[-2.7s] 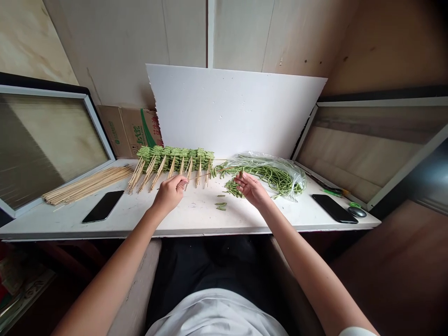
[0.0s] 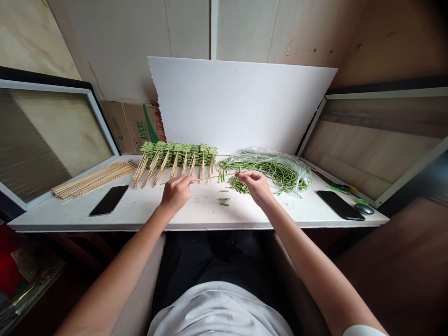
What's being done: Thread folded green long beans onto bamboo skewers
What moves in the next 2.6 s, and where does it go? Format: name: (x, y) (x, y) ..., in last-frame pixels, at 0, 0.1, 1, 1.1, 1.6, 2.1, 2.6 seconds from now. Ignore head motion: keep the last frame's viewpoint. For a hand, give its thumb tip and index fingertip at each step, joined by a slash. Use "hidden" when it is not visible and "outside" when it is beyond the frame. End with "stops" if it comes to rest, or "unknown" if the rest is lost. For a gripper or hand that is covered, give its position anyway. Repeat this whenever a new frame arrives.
bamboo skewer with green bean pieces: (211, 177) (212, 180) (210, 181) (210, 182) (208, 180) (202, 173) (209, 171)
short green bean piece: (237, 175) (230, 178) (227, 181) (227, 181) (224, 177) (216, 170) (226, 166)
short green bean piece: hidden hidden hidden hidden hidden (224, 189) (248, 164)
right hand: (237, 176)/(239, 177) (232, 179)/(234, 179) (229, 178)/(228, 180) (229, 177)/(228, 179) (224, 188)/(223, 181) (225, 191)/(223, 193) (251, 163)/(247, 165)

